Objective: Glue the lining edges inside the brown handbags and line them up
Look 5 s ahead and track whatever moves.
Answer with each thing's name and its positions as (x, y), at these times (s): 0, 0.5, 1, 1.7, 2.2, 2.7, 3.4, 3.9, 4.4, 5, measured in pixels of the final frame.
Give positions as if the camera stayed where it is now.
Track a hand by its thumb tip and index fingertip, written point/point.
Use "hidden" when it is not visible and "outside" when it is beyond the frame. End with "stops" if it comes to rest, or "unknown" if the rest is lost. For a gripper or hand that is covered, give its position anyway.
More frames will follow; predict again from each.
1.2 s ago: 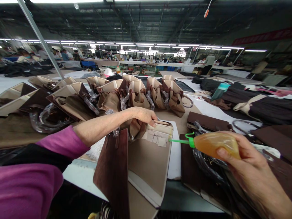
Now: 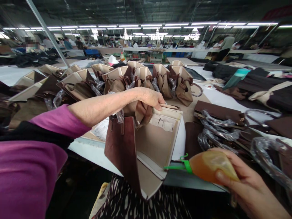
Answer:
glue bottle with green nozzle: (211, 167) (189, 134) (174, 133) (170, 139) (171, 134) (171, 142) (169, 154) (168, 161) (168, 175) (168, 176)
brown handbag with tan lining: (141, 146) (138, 120) (136, 124) (126, 137) (124, 146) (123, 151) (123, 152) (124, 151) (123, 148) (123, 148)
left hand: (160, 110)/(160, 113) (143, 105)/(148, 103) (138, 118)/(147, 109) (137, 114)/(140, 114) (132, 126)/(136, 125) (128, 133)/(134, 130) (129, 133)/(135, 129) (130, 131)/(136, 128) stops
right hand: (212, 169)/(210, 152) (191, 134)/(192, 127) (172, 134)/(177, 128) (169, 139)/(172, 134) (169, 136)/(173, 130) (171, 141)/(173, 136) (168, 152)/(170, 146) (167, 161)/(168, 152) (167, 173)/(168, 163) (168, 174)/(168, 165)

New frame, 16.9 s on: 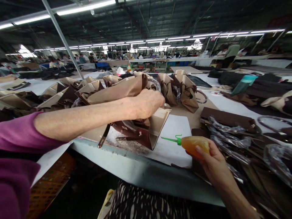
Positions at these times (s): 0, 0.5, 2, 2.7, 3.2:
glue bottle with green nozzle: (194, 145) (181, 136) (177, 143) (176, 148) (175, 157)
brown handbag with tan lining: hidden (129, 129) (126, 137) (125, 139) (124, 140)
right hand: (195, 145)/(197, 139) (179, 137)/(184, 131) (176, 142)/(178, 138) (176, 145)/(177, 142) (174, 155)/(174, 149)

